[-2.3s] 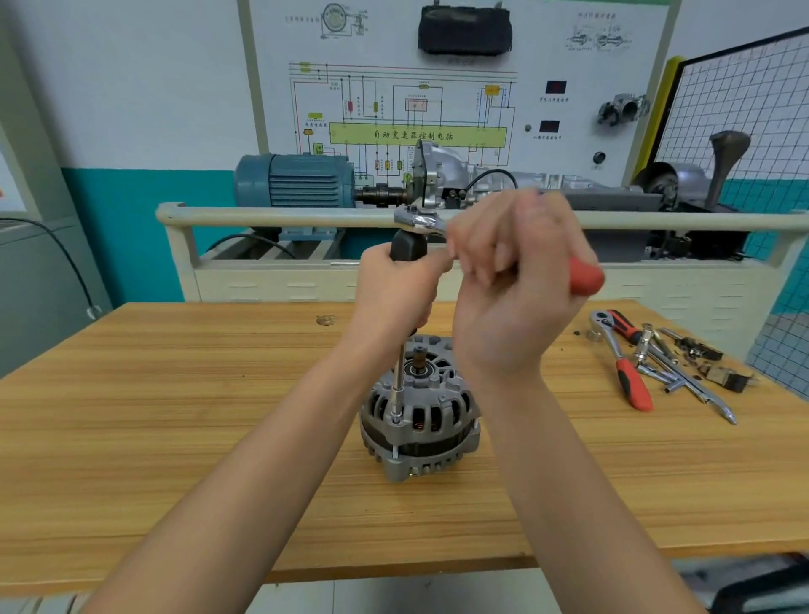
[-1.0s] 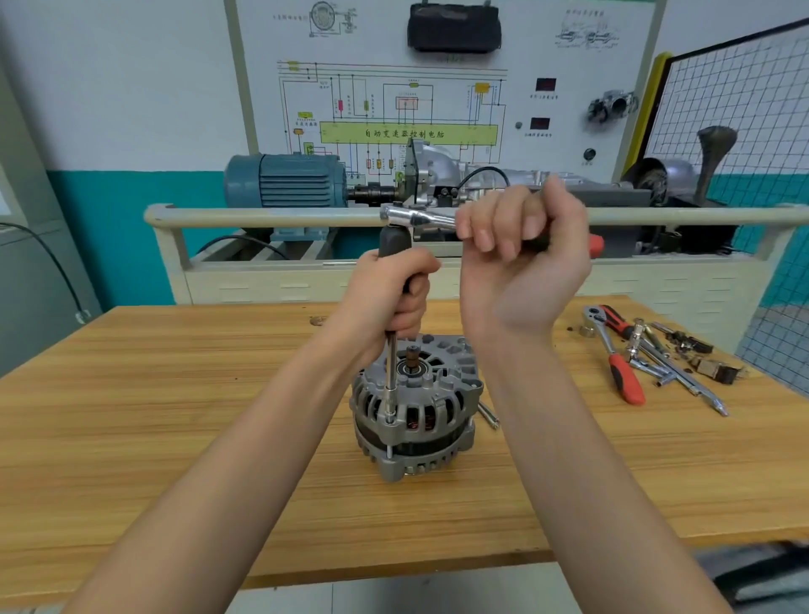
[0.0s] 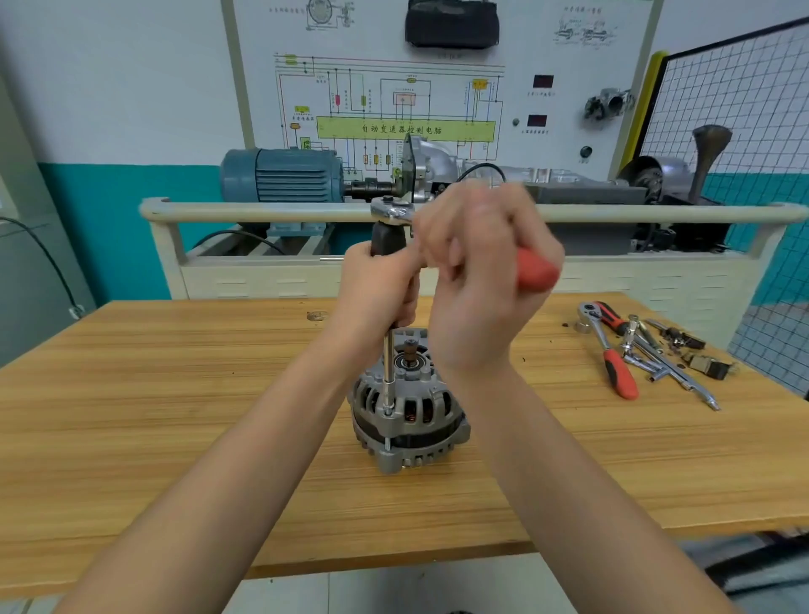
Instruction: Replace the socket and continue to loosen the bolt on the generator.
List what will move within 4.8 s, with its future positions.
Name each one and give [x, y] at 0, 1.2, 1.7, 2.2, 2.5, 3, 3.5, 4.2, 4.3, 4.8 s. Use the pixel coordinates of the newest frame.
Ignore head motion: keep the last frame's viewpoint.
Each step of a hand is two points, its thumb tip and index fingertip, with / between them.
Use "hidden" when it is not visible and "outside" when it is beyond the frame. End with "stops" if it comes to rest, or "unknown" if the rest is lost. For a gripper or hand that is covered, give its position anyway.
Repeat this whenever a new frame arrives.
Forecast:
red-handled ratchet wrench: [455, 235] [474, 218] [474, 223] [458, 210] [473, 218] [456, 211] [449, 228] [463, 226] [446, 229] [457, 211]
left hand: [430, 254]/[413, 265] [443, 262]/[406, 277] [441, 267]/[417, 270] [445, 256]/[402, 276] [430, 254]/[396, 272] [437, 264]/[397, 279] [421, 255]/[399, 277] [424, 248]/[402, 259] [420, 247]/[404, 255] [437, 263]/[393, 284]
right hand: [461, 188]/[464, 250] [509, 167]/[519, 229] [504, 169]/[509, 221] [507, 172]/[523, 214] [509, 165]/[512, 220] [512, 163]/[525, 211] [453, 176]/[463, 212] [488, 174]/[490, 225] [446, 177]/[459, 219] [508, 169]/[524, 214]

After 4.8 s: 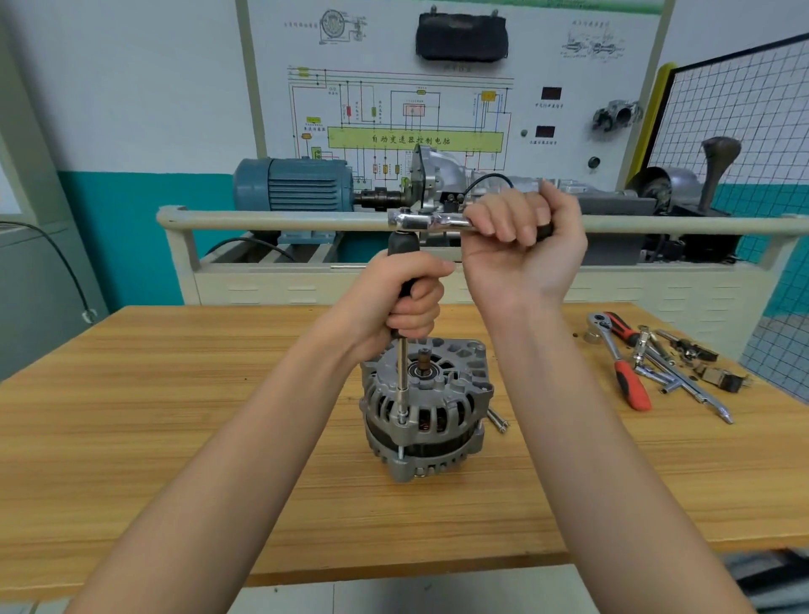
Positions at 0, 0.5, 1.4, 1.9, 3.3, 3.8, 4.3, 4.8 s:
red-handled ratchet wrench: [475, 224] [491, 232] [488, 227] [492, 240] [472, 221] [482, 241] [495, 227] [499, 227]
left hand: [455, 274]/[412, 294] [453, 279]/[417, 288] [451, 270]/[416, 278] [448, 277]/[426, 290] [454, 270]/[419, 288] [440, 262]/[422, 277] [451, 266]/[420, 282] [452, 269]/[419, 281]
right hand: [526, 183]/[543, 227] [521, 180]/[526, 242] [526, 176]/[533, 233] [513, 187]/[523, 237] [525, 181]/[540, 223] [494, 193]/[504, 235] [537, 188]/[549, 232] [533, 175]/[539, 233]

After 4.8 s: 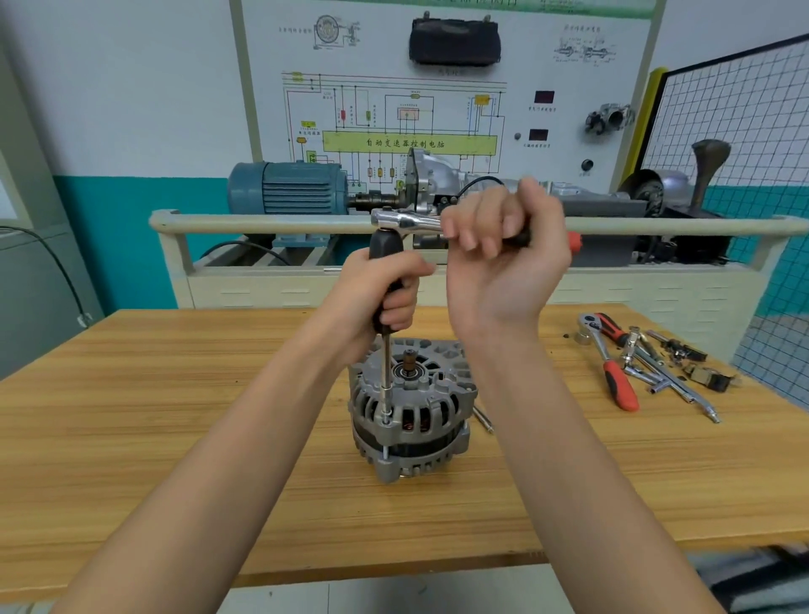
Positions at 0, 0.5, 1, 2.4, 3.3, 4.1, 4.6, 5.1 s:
red-handled ratchet wrench: [470, 229] [469, 234] [454, 223] [442, 243] [445, 246] [443, 238] [452, 223] [453, 237]
right hand: [503, 179]/[507, 235] [500, 186]/[502, 236] [502, 182]/[520, 224] [452, 206]/[457, 248] [456, 207]/[459, 242] [455, 190]/[465, 224] [504, 182]/[517, 223] [471, 190]/[484, 237]

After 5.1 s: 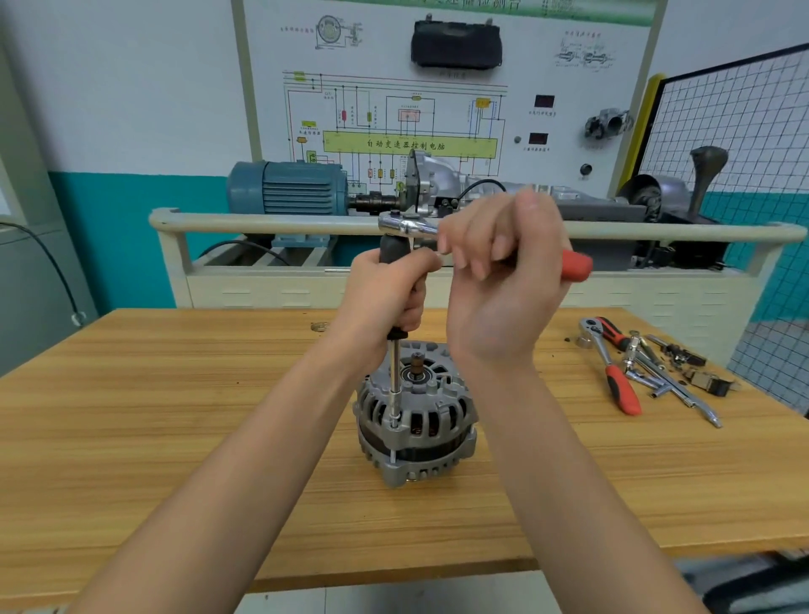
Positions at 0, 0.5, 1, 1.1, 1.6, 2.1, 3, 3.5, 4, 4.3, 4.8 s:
red-handled ratchet wrench: [475, 242] [486, 234] [460, 226] [460, 226] [474, 238] [484, 232] [479, 231] [459, 227] [449, 248] [462, 227] [470, 244]
left hand: [435, 268]/[407, 284] [443, 270]/[405, 285] [439, 264]/[409, 286] [450, 264]/[408, 288] [432, 267]/[405, 278] [446, 277]/[403, 293] [435, 260]/[402, 274] [442, 277]/[399, 289] [418, 255]/[417, 269] [445, 272]/[408, 287] [434, 264]/[413, 273]
right hand: [494, 195]/[508, 243] [525, 191]/[529, 237] [511, 185]/[526, 227] [508, 188]/[523, 226] [499, 193]/[499, 241] [523, 193]/[533, 238] [510, 184]/[517, 235] [517, 180]/[528, 228] [454, 201]/[455, 236] [515, 181]/[528, 229] [481, 199]/[487, 240]

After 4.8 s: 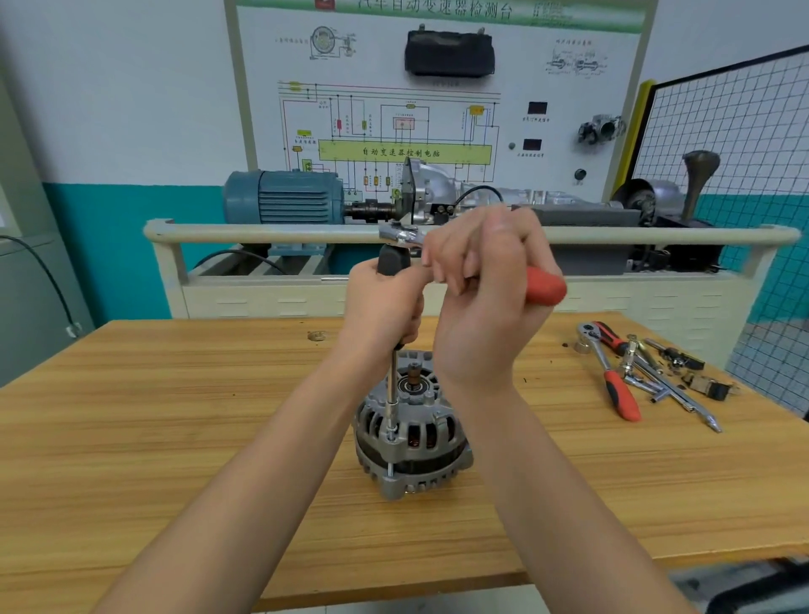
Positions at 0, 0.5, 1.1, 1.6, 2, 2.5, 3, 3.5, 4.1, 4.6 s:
red-handled ratchet wrench: [463, 257] [455, 236] [472, 248] [476, 250] [483, 245] [476, 256] [463, 240] [464, 259] [480, 248] [463, 241]
left hand: [429, 274]/[408, 285] [450, 280]/[413, 311] [435, 289]/[405, 304] [427, 268]/[409, 292] [442, 278]/[409, 295] [432, 279]/[414, 301] [447, 286]/[413, 309] [429, 274]/[409, 292] [434, 276]/[407, 301] [443, 292]/[402, 304]
right hand: [473, 211]/[480, 254] [503, 198]/[518, 238] [499, 196]/[507, 256] [503, 201]/[512, 253] [514, 193]/[525, 256] [489, 205]/[502, 256] [517, 198]/[534, 244] [472, 219]/[488, 246] [521, 203]/[530, 255] [517, 199]/[532, 247]

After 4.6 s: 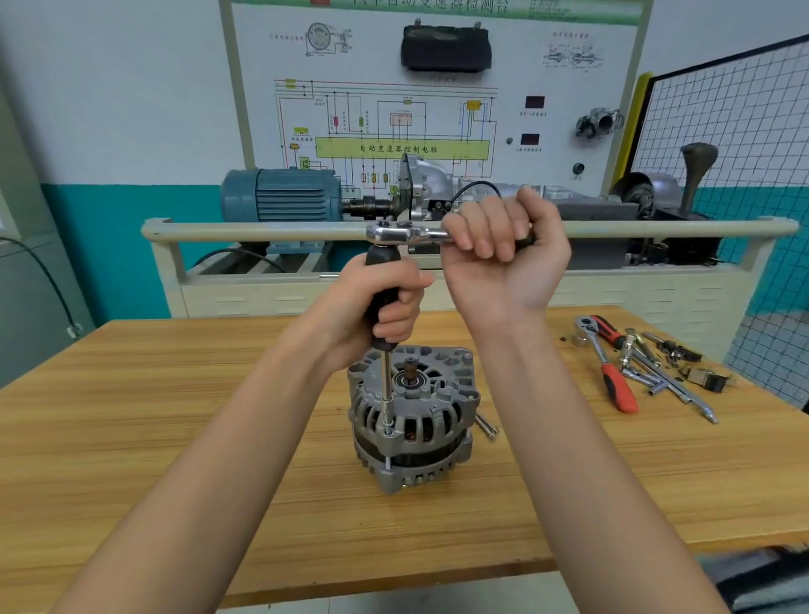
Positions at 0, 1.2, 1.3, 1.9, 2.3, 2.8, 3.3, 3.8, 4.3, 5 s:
red-handled ratchet wrench: [455, 234] [467, 243] [456, 253] [458, 233] [438, 255] [459, 234] [462, 240] [466, 242] [444, 231] [463, 238]
left hand: [436, 286]/[395, 298] [424, 271]/[395, 295] [421, 270]/[406, 290] [433, 279]/[395, 295] [404, 273]/[398, 279] [437, 273]/[399, 300] [432, 281]/[396, 295] [422, 270]/[392, 282] [425, 277]/[395, 300] [426, 280]/[395, 295]
right hand: [509, 192]/[523, 240] [500, 191]/[508, 249] [467, 207]/[479, 261] [502, 193]/[518, 237] [435, 215]/[447, 264] [509, 196]/[521, 239] [484, 192]/[491, 248] [495, 194]/[500, 248] [494, 187]/[511, 233] [490, 187]/[497, 245]

